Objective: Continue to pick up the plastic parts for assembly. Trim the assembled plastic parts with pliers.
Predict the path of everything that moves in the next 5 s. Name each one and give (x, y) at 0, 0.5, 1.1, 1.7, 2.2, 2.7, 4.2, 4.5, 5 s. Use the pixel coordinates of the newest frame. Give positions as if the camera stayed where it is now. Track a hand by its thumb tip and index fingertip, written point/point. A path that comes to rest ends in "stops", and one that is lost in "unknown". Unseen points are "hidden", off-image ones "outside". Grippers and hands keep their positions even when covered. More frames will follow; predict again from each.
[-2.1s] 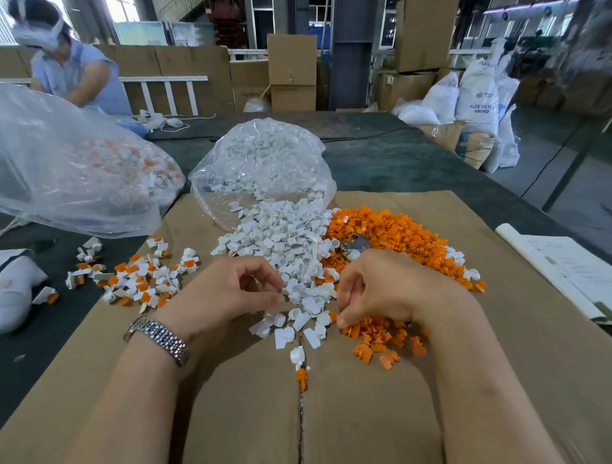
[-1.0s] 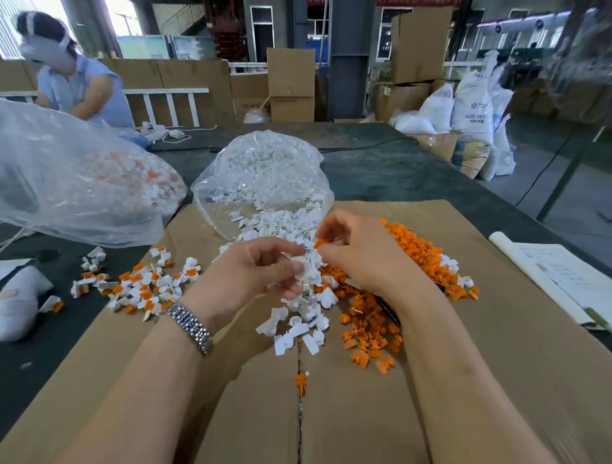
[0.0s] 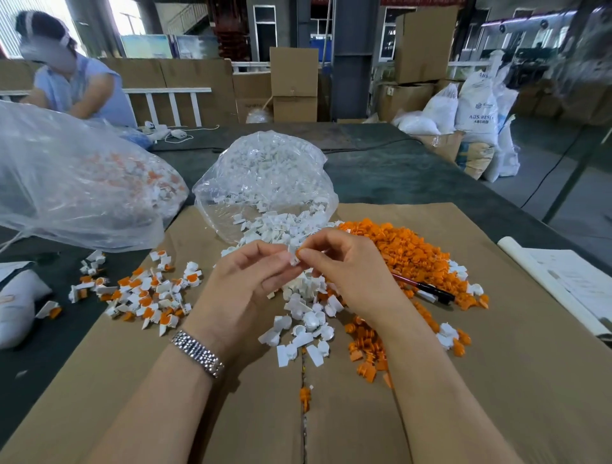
pliers with red and black handles: (409, 283) (409, 283) (409, 283) (409, 283) (409, 283) (368, 276) (298, 290) (294, 292) (363, 249)
small white plastic part: (294, 257) (291, 259) (280, 251) (285, 259) (281, 262) (265, 253) (264, 258) (264, 256) (226, 260)
small orange plastic part: hidden hidden (290, 250) (294, 255) (290, 261) (271, 248) (265, 253) (266, 249) hidden
left hand: (293, 259)/(291, 257) (286, 265)/(293, 253) (280, 261)/(297, 248) (281, 250)/(289, 255) (285, 266)/(279, 267) (270, 250)/(271, 250) (265, 258)/(267, 259) (267, 251)/(266, 255) (233, 260)/(232, 259)
right hand: (302, 253)/(301, 254) (297, 251)/(299, 253) (288, 264)/(282, 236) (296, 264)/(292, 248) (288, 268)/(286, 248) (357, 288)/(382, 278) (277, 280)/(298, 305) (273, 277)/(290, 305) (349, 256)/(372, 271)

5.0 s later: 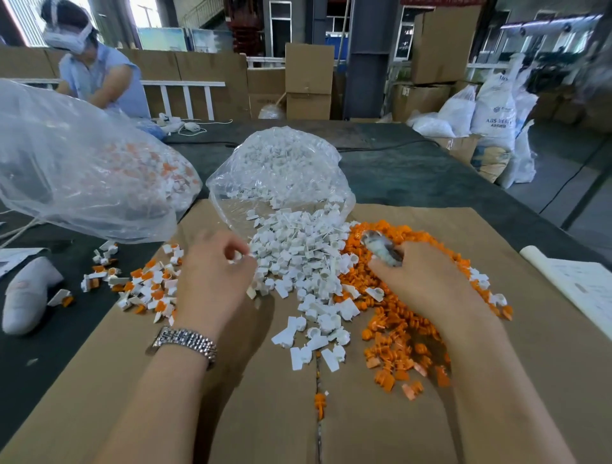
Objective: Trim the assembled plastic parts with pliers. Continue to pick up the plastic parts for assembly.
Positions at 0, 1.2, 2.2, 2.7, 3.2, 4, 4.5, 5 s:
pliers with red and black handles: (385, 252) hidden (455, 310) stops
small white plastic part: hidden (310, 274) (314, 257) (309, 263) (306, 251) (309, 254) (307, 260) (303, 261)
small orange plastic part: hidden (356, 285) (322, 255) (316, 256) (314, 244) (319, 251) (317, 257) (311, 257)
left hand: (248, 256)/(248, 256) (305, 280)/(308, 271) (314, 275)/(318, 258) (308, 266)/(314, 248) (305, 261)/(316, 246) (308, 263)/(322, 247) (311, 256)/(317, 249) (307, 261)/(304, 260)
right hand: (368, 258)/(391, 275) (351, 286)/(347, 272) (330, 257)/(323, 254) (320, 254)/(319, 253) (313, 251)/(321, 247) (318, 269)/(322, 234) (320, 265)/(312, 249) (314, 265)/(315, 258)

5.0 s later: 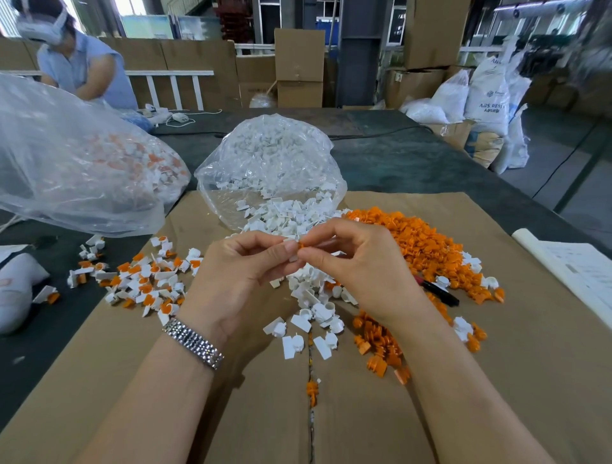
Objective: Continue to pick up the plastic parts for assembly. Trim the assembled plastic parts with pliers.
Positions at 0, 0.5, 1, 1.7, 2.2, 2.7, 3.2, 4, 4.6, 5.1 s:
pliers with red and black handles: (431, 288) (431, 288) (431, 288) (379, 268) (359, 249) (314, 276) (321, 281) (358, 216) (379, 259) (443, 293)
small white plastic part: (292, 249) (298, 247) (302, 251) (282, 247) (274, 234) (278, 245) (279, 252) (240, 252) hidden hidden
small orange plastic part: (300, 245) (303, 242) (305, 249) (287, 240) (277, 228) (282, 237) (282, 246) (243, 248) hidden hidden
left hand: (296, 248)/(293, 248) (293, 253)/(294, 248) (298, 255)/(293, 254) (285, 246)/(280, 243) (273, 231)/(275, 229) (280, 241)/(280, 242) (281, 251)/(282, 252) (232, 242)/(232, 249) (314, 309)/(311, 301) (317, 316)/(307, 305)
right hand: (304, 253)/(304, 245) (319, 240)/(309, 233) (315, 246)/(310, 241) (366, 277)/(393, 275) (344, 256)/(334, 262) (303, 275)/(313, 300) (299, 278)/(323, 304) (351, 219)/(361, 250) (361, 262)/(390, 258) (354, 310)/(360, 304)

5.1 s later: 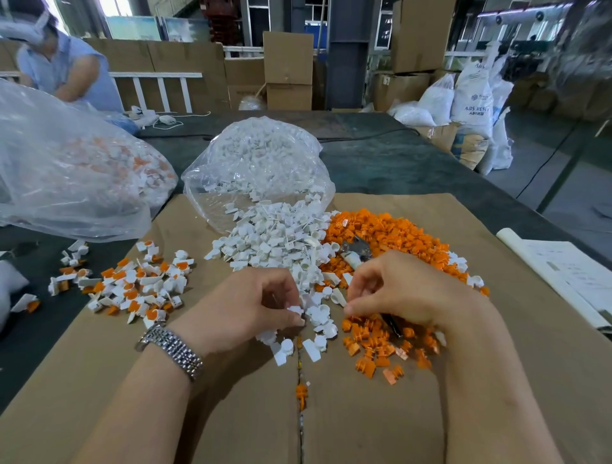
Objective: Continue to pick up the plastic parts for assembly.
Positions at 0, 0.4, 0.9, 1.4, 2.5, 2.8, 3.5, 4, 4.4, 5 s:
small white plastic part: (295, 311) (293, 285) (291, 285) (298, 278) (289, 259) (289, 260) (289, 257) (292, 258) (285, 261) (281, 280)
small orange plastic part: hidden hidden (311, 271) (300, 272) hidden hidden (298, 249) (296, 251) (291, 255) (283, 268)
left hand: (306, 318)/(296, 308) (291, 283)/(296, 276) (287, 276)/(287, 275) (292, 269)/(293, 262) (297, 270)/(290, 224) (297, 269)/(289, 225) (287, 260)/(289, 251) (285, 258)/(293, 254) (281, 265)/(285, 260) (275, 273)/(279, 269)
right hand: (343, 312)/(349, 306) (344, 304)/(338, 300) (315, 261)/(310, 263) (303, 263)/(309, 269) (303, 257)/(294, 248) (298, 256)/(297, 239) (297, 257)/(297, 242) (298, 256)/(294, 239) (289, 266)/(285, 239) (289, 274)/(283, 262)

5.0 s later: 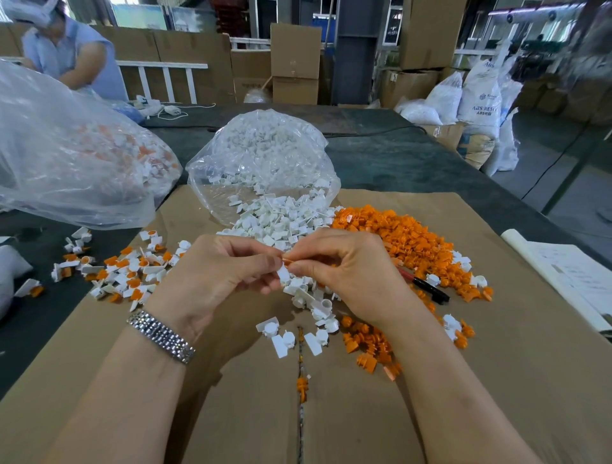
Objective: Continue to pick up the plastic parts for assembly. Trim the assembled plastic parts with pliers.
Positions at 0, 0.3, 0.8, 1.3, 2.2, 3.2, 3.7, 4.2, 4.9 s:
pliers with red and black handles: (415, 280) (415, 280) (415, 280) (415, 280) (415, 280) (377, 237) (311, 280) (306, 286) (374, 241)
small white plastic part: (284, 273) (285, 258) (292, 257) (290, 240) (280, 241) (267, 240) (263, 236) (268, 242) (257, 254)
small orange plastic part: (287, 261) (285, 250) (295, 250) (300, 240) (286, 238) (277, 240) (271, 237) (274, 243) (264, 251)
left hand: (279, 265)/(283, 262) (276, 253)/(281, 252) (282, 250)/(287, 246) (297, 251)/(294, 237) (287, 248)/(283, 244) (277, 245)/(276, 241) (274, 242)/(270, 239) (272, 249)/(272, 246) (251, 241)/(261, 243)
right hand: (293, 267)/(287, 255) (293, 251)/(291, 249) (302, 237)/(307, 246) (306, 237)/(303, 234) (298, 237)/(296, 226) (365, 246)/(363, 244) (302, 286)/(306, 310) (287, 281)/(301, 307) (365, 250)/(384, 262)

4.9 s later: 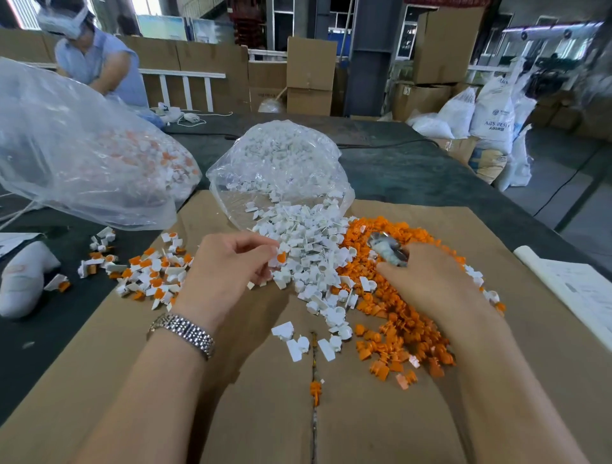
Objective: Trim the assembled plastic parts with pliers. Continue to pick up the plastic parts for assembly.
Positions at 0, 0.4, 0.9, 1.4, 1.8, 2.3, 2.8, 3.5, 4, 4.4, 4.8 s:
pliers with red and black handles: (390, 253) (387, 265) (463, 309) (463, 309) (463, 309) (463, 309) (463, 309) (463, 309) (463, 309) (463, 309) (395, 280)
small white plastic part: hidden hidden hidden (322, 283) (322, 262) (325, 262) (320, 258) (321, 266) (317, 268) (314, 266) (311, 266)
small orange plastic part: hidden hidden (360, 331) (349, 286) (340, 249) (335, 253) (330, 258) (328, 263) (324, 265) (321, 265) (318, 262)
left hand: (270, 247)/(280, 250) (240, 245)/(244, 236) (323, 320)/(313, 301) (320, 287)/(316, 278) (320, 274)/(328, 258) (322, 270)/(330, 253) (318, 268)/(327, 252) (318, 262)/(321, 265) (321, 271)/(313, 273) (319, 274)/(312, 273) (317, 269)/(307, 266)
right hand: (379, 261)/(397, 273) (370, 274)/(401, 261) (355, 339)/(349, 323) (350, 268)/(356, 272) (348, 251)/(344, 238) (335, 257)/(333, 253) (333, 269)/(329, 234) (331, 272)/(324, 248) (327, 275)/(322, 253) (325, 276)/(320, 254) (381, 260)/(392, 249)

